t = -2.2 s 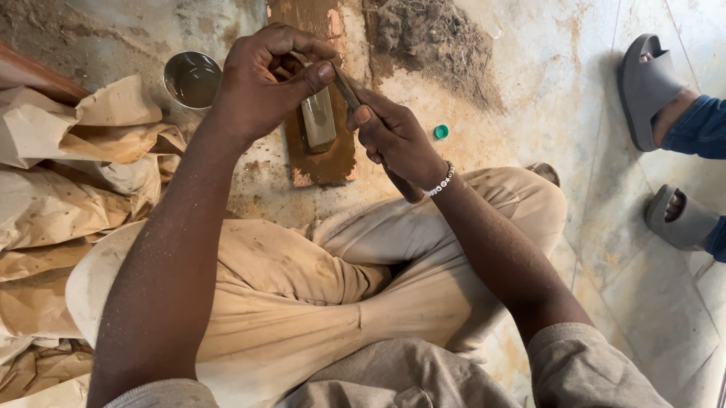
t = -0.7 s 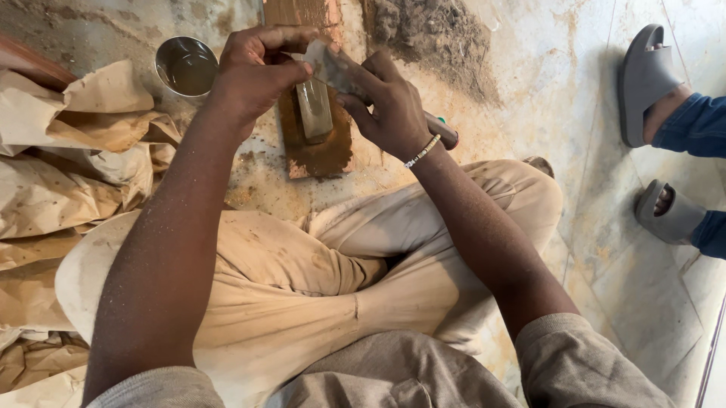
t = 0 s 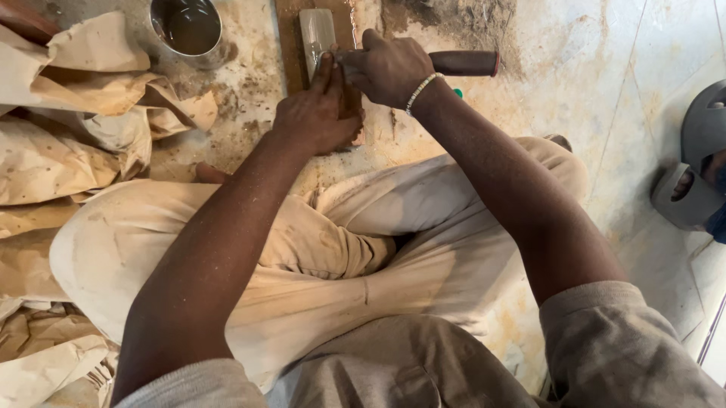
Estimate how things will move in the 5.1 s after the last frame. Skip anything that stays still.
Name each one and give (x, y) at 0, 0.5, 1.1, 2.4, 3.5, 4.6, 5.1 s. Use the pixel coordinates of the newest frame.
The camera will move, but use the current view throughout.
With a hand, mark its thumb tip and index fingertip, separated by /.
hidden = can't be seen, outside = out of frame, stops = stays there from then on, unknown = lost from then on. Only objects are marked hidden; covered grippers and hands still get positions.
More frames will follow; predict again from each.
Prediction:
wide steel chisel with dark wooden handle: (414, 63) (403, 26) (398, 86) (411, 66) (420, 85) (407, 12) (413, 29)
left hand: (362, 121)/(333, 61) (352, 105)/(322, 52) (347, 154)/(335, 104) (351, 144)/(324, 67) (365, 175)/(329, 91) (343, 116)/(309, 48) (343, 116)/(317, 17)
right hand: (349, 79)/(341, 58) (337, 41)/(334, 26) (340, 107)/(334, 94) (342, 87)/(336, 74) (357, 107)/(335, 91) (327, 18)/outside (342, 37)/(337, 28)

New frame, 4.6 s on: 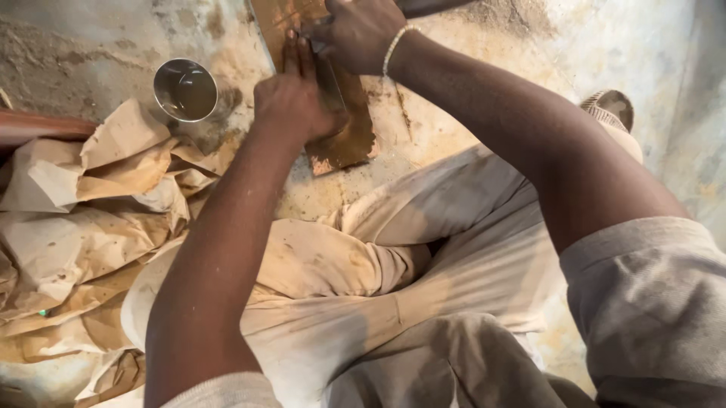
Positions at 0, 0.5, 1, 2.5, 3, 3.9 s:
wide steel chisel with dark wooden handle: (391, 14) (402, 28) (401, 34) (394, 60) (389, 29) (378, 30)
left hand: (355, 130)/(311, 76) (354, 132)/(309, 47) (343, 141)/(309, 50) (355, 157)/(313, 76) (356, 128)/(312, 42) (348, 131)/(304, 62)
right hand: (315, 47)/(299, 24) (335, 58)/(329, 51) (335, 68)/(336, 61) (352, 72)/(329, 71) (347, 55)/(329, 45) (347, 57)/(320, 54)

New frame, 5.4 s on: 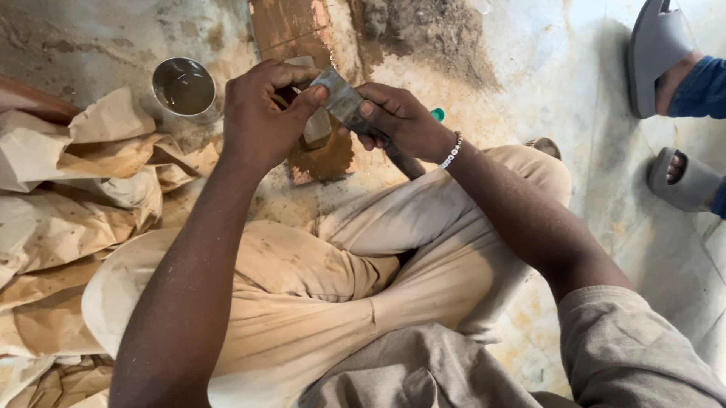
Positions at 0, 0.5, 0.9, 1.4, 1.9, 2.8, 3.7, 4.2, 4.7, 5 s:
wide steel chisel with dark wooden handle: (370, 125) (355, 132) (359, 150) (365, 144) (361, 156) (369, 157) (394, 176) (377, 144) (359, 142) (354, 143)
left hand: (323, 92)/(316, 75) (315, 78)/(310, 61) (314, 74)/(310, 58) (327, 76)/(323, 58) (329, 75)/(332, 67) (351, 93)/(351, 60) (358, 97)/(353, 74) (344, 91)/(336, 68) (331, 84)/(325, 58) (333, 83)/(326, 56)
right hand: (364, 105)/(343, 112) (361, 107)/(330, 99) (371, 113)/(332, 108) (377, 113)/(340, 104) (375, 117)/(339, 112) (385, 119)/(355, 123) (407, 131)/(373, 136) (381, 118)/(344, 117) (367, 102)/(333, 108) (365, 105)/(326, 107)

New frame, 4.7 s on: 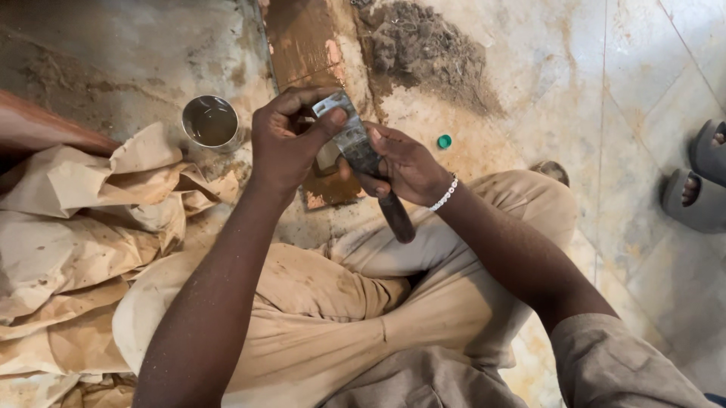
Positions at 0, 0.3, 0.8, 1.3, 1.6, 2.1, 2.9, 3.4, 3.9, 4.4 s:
wide steel chisel with dark wooden handle: (368, 165) (364, 167) (363, 168) (367, 162) (365, 168) (393, 113) (373, 80) (371, 86) (372, 85) (373, 77)
left hand: (341, 114)/(335, 91) (343, 112)/(337, 89) (334, 102)/(332, 102) (331, 115)/(326, 90) (343, 124)/(335, 89) (312, 129)/(325, 80) (335, 149)/(309, 85) (338, 163)/(310, 92) (337, 166)/(311, 94) (336, 165)/(309, 89)
right hand: (375, 129)/(343, 135) (373, 132)/(336, 135) (372, 135)/(337, 130) (379, 125)/(347, 133) (377, 130)/(342, 131) (360, 129)/(344, 99) (339, 99)/(331, 88) (341, 103)/(327, 94) (342, 102)/(328, 91) (338, 88)/(324, 78)

